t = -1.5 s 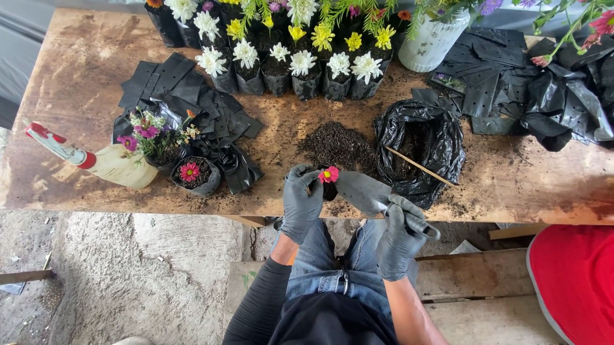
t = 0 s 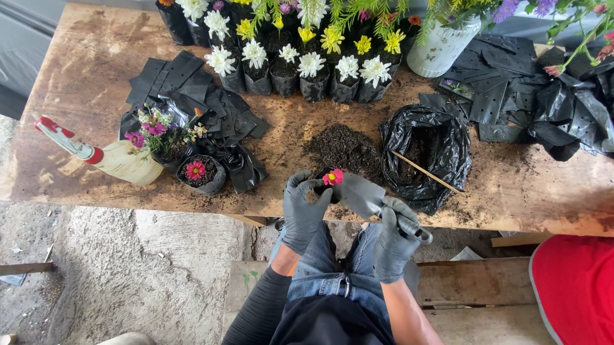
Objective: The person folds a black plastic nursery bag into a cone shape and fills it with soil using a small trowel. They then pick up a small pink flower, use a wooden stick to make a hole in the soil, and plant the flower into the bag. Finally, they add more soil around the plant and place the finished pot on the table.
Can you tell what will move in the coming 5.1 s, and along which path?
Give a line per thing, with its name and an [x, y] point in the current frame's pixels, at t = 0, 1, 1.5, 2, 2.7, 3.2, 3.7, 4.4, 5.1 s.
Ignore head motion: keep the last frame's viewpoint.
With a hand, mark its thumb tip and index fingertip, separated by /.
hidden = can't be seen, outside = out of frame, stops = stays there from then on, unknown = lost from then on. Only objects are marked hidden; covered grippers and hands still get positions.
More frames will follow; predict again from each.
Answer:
small dark garden trowel: [379, 205] [391, 193] [384, 181] [382, 205] [380, 201] [387, 208] [388, 186] stops
left hand: [330, 190]/[322, 185] [335, 181]/[330, 175] [329, 184]/[330, 173] [322, 185]/[325, 176] [318, 184]/[322, 179] [333, 184]/[331, 176] [330, 189]/[326, 170] [320, 208]/[315, 183] [325, 179]/[322, 175]
right hand: [385, 203]/[390, 203] [408, 193]/[412, 191] [397, 175]/[402, 175] [391, 207]/[400, 206] [394, 201]/[400, 196] [402, 210]/[408, 206] [397, 198]/[400, 192] [350, 209]/[359, 185] [326, 206]/[331, 173]

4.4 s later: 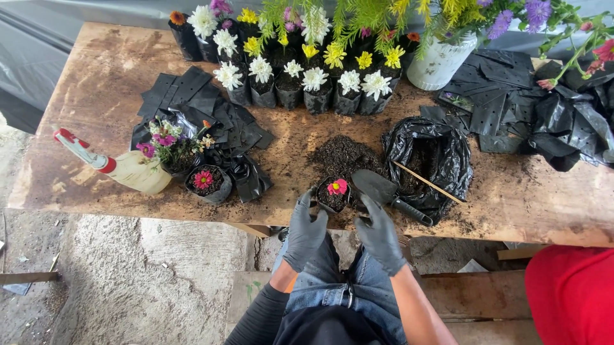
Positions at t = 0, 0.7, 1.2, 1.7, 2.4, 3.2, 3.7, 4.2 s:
black nursery bag with pink flower: [334, 196] [336, 196] [337, 196] [309, 138] [298, 106] stops
left hand: [323, 217]/[318, 191] [327, 187]/[325, 184] [321, 197]/[321, 190] [301, 127]/[306, 120] [274, 109]/[296, 105] [280, 118]/[285, 112] [281, 124]/[280, 113] [284, 107]/[288, 110]
right hand: [352, 218]/[361, 194] [329, 214]/[333, 182] [329, 217]/[333, 184] [313, 157]/[316, 131] [299, 117]/[302, 94] [299, 116]/[304, 106] [303, 114]/[308, 105] [304, 117]/[309, 108]

